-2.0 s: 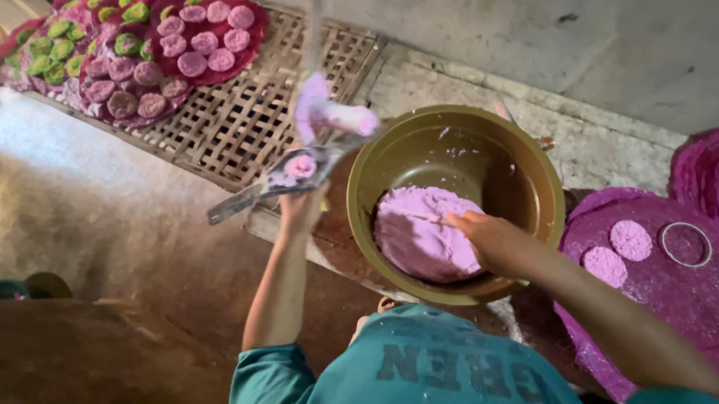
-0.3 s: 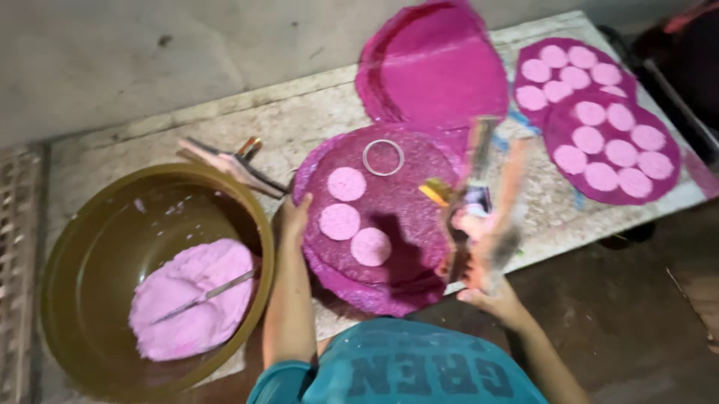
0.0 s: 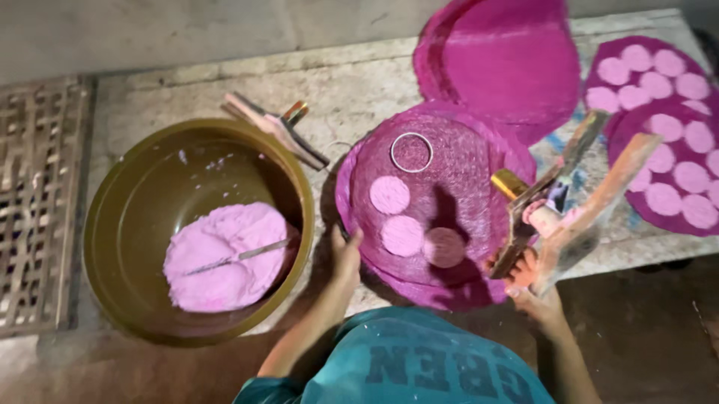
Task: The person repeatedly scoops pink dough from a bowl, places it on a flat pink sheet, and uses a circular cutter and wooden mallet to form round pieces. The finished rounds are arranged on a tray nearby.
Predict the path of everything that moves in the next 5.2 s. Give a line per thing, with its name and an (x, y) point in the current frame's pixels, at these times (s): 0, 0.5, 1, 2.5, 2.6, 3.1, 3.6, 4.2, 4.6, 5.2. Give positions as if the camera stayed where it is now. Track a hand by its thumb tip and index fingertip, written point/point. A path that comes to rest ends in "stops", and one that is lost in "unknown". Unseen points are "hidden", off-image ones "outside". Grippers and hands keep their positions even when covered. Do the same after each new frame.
wooden dough press with brass nozzle: (547, 219) (513, 214) (508, 213) (400, 200) (400, 201) (409, 191) (411, 191) (421, 193) (497, 193) (416, 184)
metal ring mold: (411, 151) (411, 151) (411, 151) (411, 151) (411, 151) (411, 151) (411, 151) (411, 151) (377, 211) (377, 182)
left hand: (357, 223)/(334, 217) (375, 219)/(349, 191) (364, 211)/(357, 189) (316, 150)/(331, 154) (318, 154)/(332, 158) (329, 135)/(342, 142) (334, 141)/(348, 147) (356, 179)/(367, 158) (388, 236)/(377, 171) (353, 118)/(375, 113)
right hand: (511, 290)/(511, 246) (490, 284)/(483, 241) (490, 283)/(481, 242) (444, 212)/(448, 253) (439, 213)/(448, 256) (439, 205)/(456, 236) (443, 206)/(456, 242) (453, 215)/(438, 238) (537, 224)/(473, 223) (454, 193)/(444, 226)

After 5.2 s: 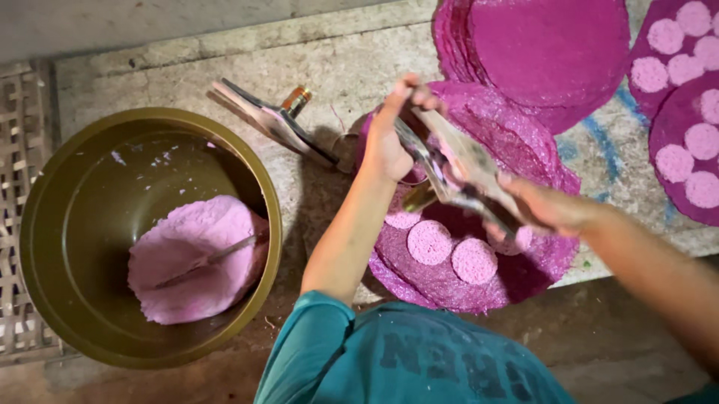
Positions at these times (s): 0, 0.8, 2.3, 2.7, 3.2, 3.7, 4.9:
wooden dough press with brass nozzle: (458, 166) (437, 126) (489, 102) (573, 149) (620, 183) outside (65, 306)
metal ring mold: (412, 166) (412, 166) (413, 142) (413, 131) (475, 123) stops
thin metal knife: (209, 260) (209, 260) (209, 260) (209, 260) (209, 260) (209, 260) (220, 234)
left hand: (388, 87)/(413, 79) (359, 70)/(367, 84) (405, 130)/(397, 98) (425, 161)/(398, 101) (548, 215)/(577, 114) (438, 396)/(467, 363) (81, 295)/(39, 280)
right hand: (502, 175)/(486, 211) (471, 133)/(480, 158) (520, 131)/(499, 158) (586, 195)/(537, 203) (615, 246)/(593, 236) outside/(493, 364) (234, 232)/(231, 220)

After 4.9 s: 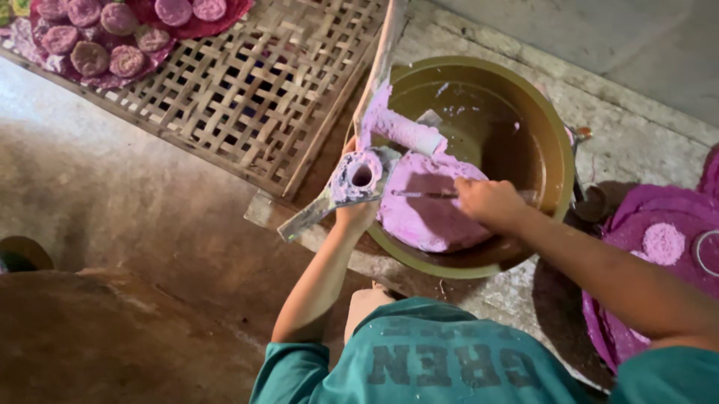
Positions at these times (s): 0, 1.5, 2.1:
wooden dough press with brass nozzle: (365, 168) (418, 204) (392, 164)
left hand: (386, 169)/(366, 138) (434, 212)/(434, 182) (417, 185)/(413, 150)
right hand: (463, 201)/(463, 191) (464, 215)/(466, 209) (520, 208)/(516, 202)

